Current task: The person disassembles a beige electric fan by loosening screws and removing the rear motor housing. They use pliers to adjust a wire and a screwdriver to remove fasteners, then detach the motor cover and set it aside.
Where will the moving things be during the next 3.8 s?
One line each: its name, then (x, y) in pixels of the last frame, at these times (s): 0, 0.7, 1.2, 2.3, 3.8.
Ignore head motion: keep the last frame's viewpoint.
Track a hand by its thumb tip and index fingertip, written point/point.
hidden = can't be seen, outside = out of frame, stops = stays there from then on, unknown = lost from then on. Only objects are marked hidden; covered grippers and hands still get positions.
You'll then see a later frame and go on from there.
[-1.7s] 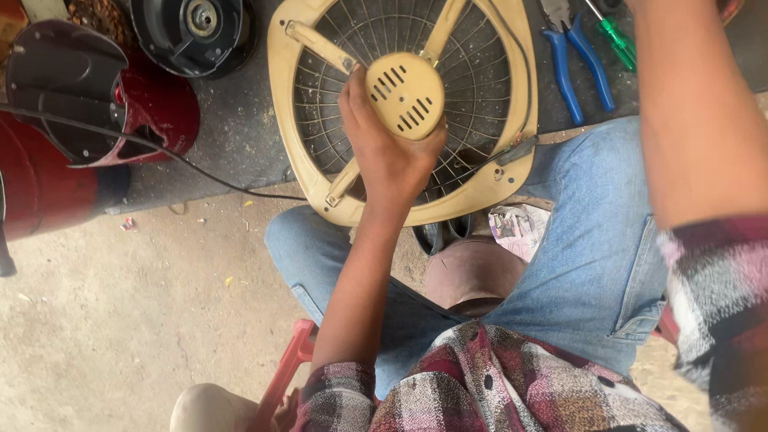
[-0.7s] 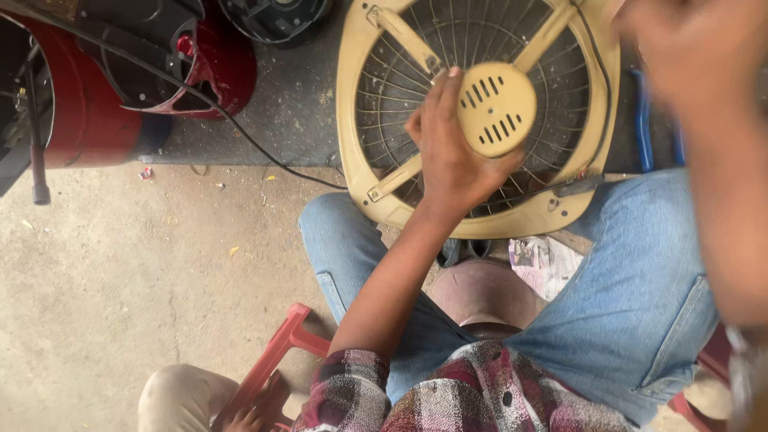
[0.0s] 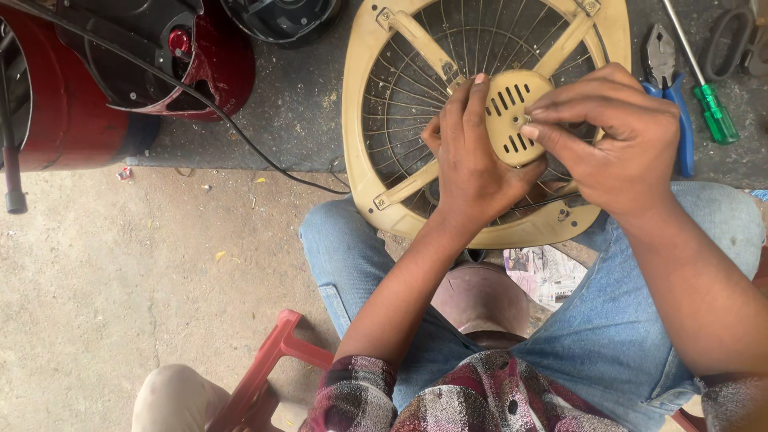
left hand: (536, 153)/(479, 79) (542, 158)/(483, 81) (540, 159)/(483, 84) (467, 122)/(472, 121) (504, 141)/(464, 99)
right hand: (532, 129)/(541, 116) (521, 131)/(522, 121) (517, 139)/(543, 55) (523, 151)/(487, 67) (528, 135)/(528, 118)

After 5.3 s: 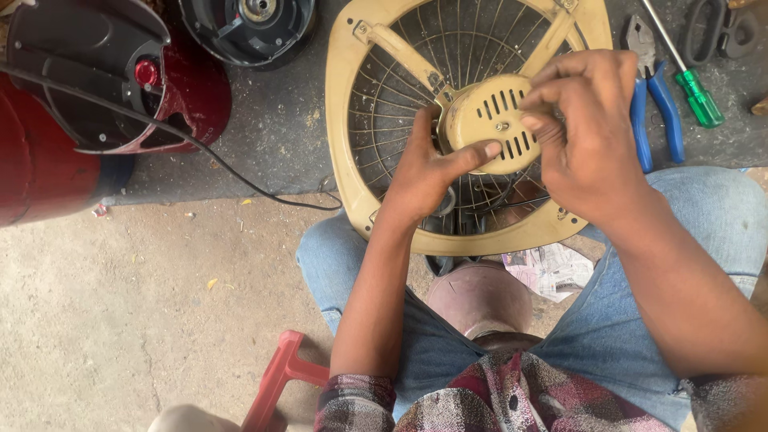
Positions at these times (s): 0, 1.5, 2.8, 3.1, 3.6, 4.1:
beige slotted motor cover: (497, 125) (499, 134) (494, 141) (495, 143) (497, 146) (490, 153)
small metal screw: (503, 126) (546, 81) (539, 88) (540, 90) (541, 92) hidden
left hand: (492, 152)/(443, 108) (463, 136)/(447, 126) (467, 162)/(435, 121) (475, 167)/(436, 124) (477, 171)/(437, 125) (472, 181)/(434, 140)
right hand: (522, 113)/(530, 107) (553, 77)/(539, 76) (544, 89)/(532, 85) (545, 90)/(533, 88) (547, 92)/(532, 94) (531, 106)/(524, 95)

